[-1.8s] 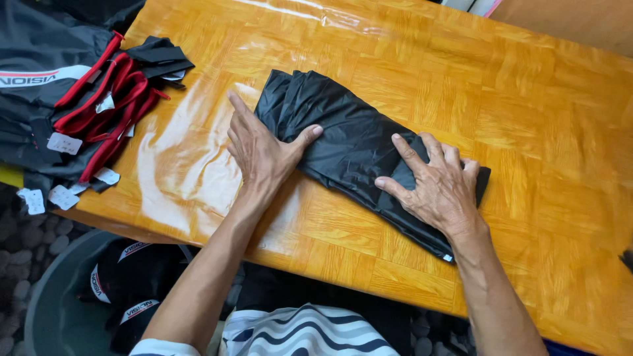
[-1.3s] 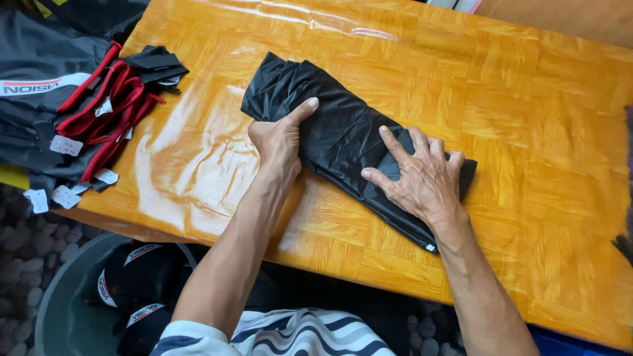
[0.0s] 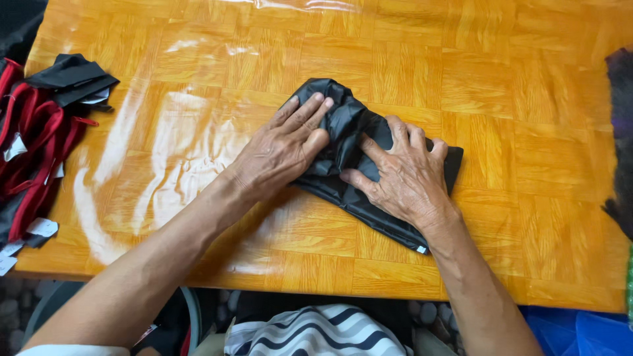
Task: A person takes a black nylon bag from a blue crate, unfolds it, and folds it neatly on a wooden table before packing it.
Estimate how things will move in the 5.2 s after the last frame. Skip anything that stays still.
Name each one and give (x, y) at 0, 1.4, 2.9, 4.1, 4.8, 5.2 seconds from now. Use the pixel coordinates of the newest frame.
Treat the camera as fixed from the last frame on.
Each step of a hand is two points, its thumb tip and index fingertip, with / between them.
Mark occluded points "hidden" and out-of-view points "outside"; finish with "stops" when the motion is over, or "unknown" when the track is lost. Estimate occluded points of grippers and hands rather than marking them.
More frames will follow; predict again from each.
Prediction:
left hand: (316, 137)/(316, 137) (356, 159)/(364, 113) (357, 153)/(386, 112) (349, 131)/(369, 99) (357, 132)/(340, 91) (357, 129)/(349, 87)
right hand: (346, 174)/(356, 136) (350, 176)/(364, 117) (351, 189)/(361, 157) (352, 188)/(359, 142) (356, 187)/(369, 145) (360, 190)/(372, 160)

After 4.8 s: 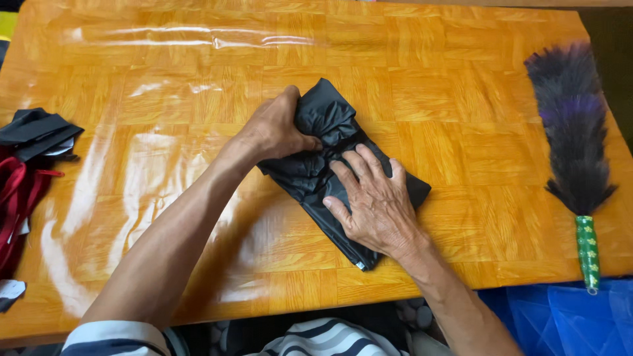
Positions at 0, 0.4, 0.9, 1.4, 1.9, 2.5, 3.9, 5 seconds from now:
folded black nylon bag: (341, 176) (347, 175) (355, 183) (364, 183) (367, 187) (358, 174) (374, 175) (336, 149)
left hand: (321, 148)/(301, 113) (321, 146)/(308, 109) (330, 142)/(350, 105) (339, 189)/(340, 131) (326, 171)/(349, 143) (322, 169)/(310, 133) (356, 224)/(378, 204) (353, 182)/(334, 137)
right hand: (326, 198)/(333, 159) (330, 201)/(338, 172) (332, 201)/(350, 187) (334, 202)/(356, 182) (373, 187)/(374, 182) (361, 177)/(374, 173) (419, 120)/(428, 149) (323, 167)/(350, 107)

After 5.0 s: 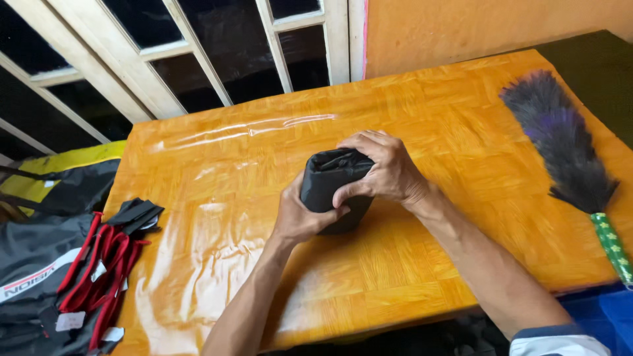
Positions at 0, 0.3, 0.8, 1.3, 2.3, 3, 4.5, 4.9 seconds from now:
folded black nylon bag: (336, 188) (340, 178) (317, 188) (312, 183) (310, 188) (305, 176) (319, 198) (296, 168)
left hand: (355, 211)/(335, 180) (349, 209)/(324, 187) (330, 212)/(312, 174) (320, 204)/(309, 174) (329, 200)/(306, 172) (327, 198)/(304, 182) (322, 217)/(304, 185) (304, 185)/(274, 178)
right hand: (329, 202)/(339, 156) (352, 181)/(372, 118) (326, 198)/(335, 160) (320, 213)/(332, 165) (323, 144)/(339, 166) (333, 158)/(328, 159) (306, 185)/(334, 169) (293, 193)/(309, 168)

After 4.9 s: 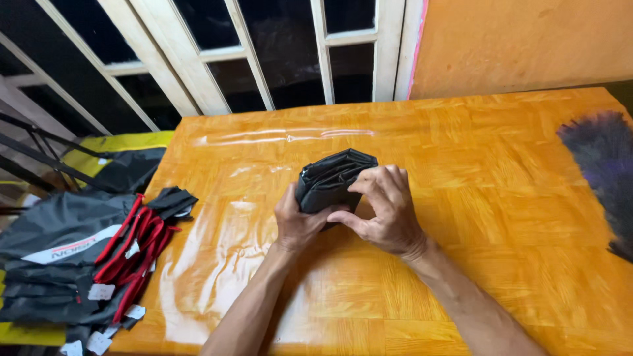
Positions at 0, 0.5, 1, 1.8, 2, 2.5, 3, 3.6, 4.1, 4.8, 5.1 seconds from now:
folded black nylon bag: (333, 185) (330, 193) (321, 195) (327, 195) (327, 194) (327, 196) (321, 193) (312, 186) (301, 178) (333, 218) (334, 234)
left hand: (339, 204)/(311, 192) (336, 214)/(308, 205) (341, 216)/(315, 201) (343, 224)/(302, 205) (345, 225)/(303, 204) (343, 226)/(306, 201) (330, 192)/(309, 193) (308, 178)/(308, 192) (286, 178)/(297, 192) (320, 193)/(320, 196) (320, 208)/(315, 214)
right hand: (330, 211)/(351, 189) (289, 209)/(306, 201) (271, 203)/(286, 196) (337, 220)/(353, 170) (333, 204)/(353, 177) (328, 184)/(344, 169) (327, 178)/(346, 177) (296, 215)/(329, 163) (300, 209)/(316, 205) (310, 199)/(314, 177) (312, 225)/(320, 197)

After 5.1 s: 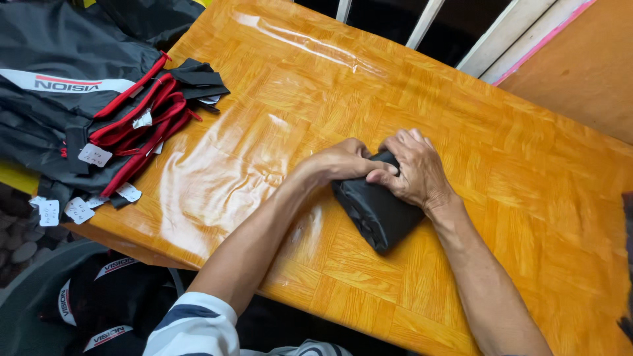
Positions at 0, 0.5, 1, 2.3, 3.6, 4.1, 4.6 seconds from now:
folded black nylon bag: (381, 200) (394, 193) (389, 197) (398, 154) (348, 198) (337, 200) (337, 178)
black VISION pouch with red zipper: (77, 67) (77, 67) (77, 67) (77, 67) (77, 67) (77, 67) (67, 54)
left hand: (387, 167)/(366, 169) (387, 160)/(361, 142) (384, 156)/(378, 139) (423, 166)/(384, 136) (375, 200)/(374, 157) (378, 211)/(371, 161) (355, 194)/(355, 148)
right hand: (362, 180)/(377, 152) (397, 151)/(417, 155) (388, 142)/(383, 165) (448, 135)/(437, 148) (375, 157)/(384, 193) (215, 68)/(217, 82) (146, 43)/(164, 39)

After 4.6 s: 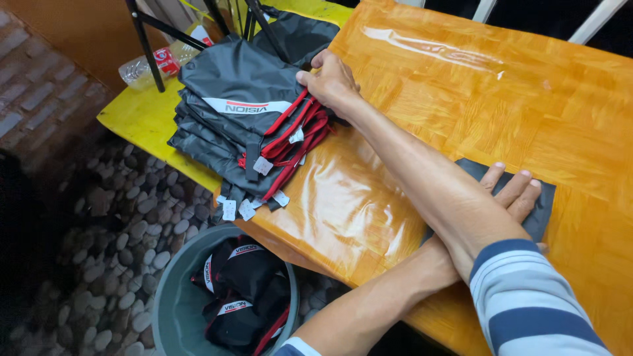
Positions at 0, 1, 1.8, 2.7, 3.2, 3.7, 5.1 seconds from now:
folded black nylon bag: (494, 213) (576, 265) outside outside outside outside outside
black VISION pouch with red zipper: (245, 87) (560, 149) outside (576, 142) outside outside outside
left hand: (518, 234)/(523, 181) outside outside (621, 196)/(607, 186) outside outside outside
right hand: (301, 73)/(313, 67) outside outside outside outside outside outside

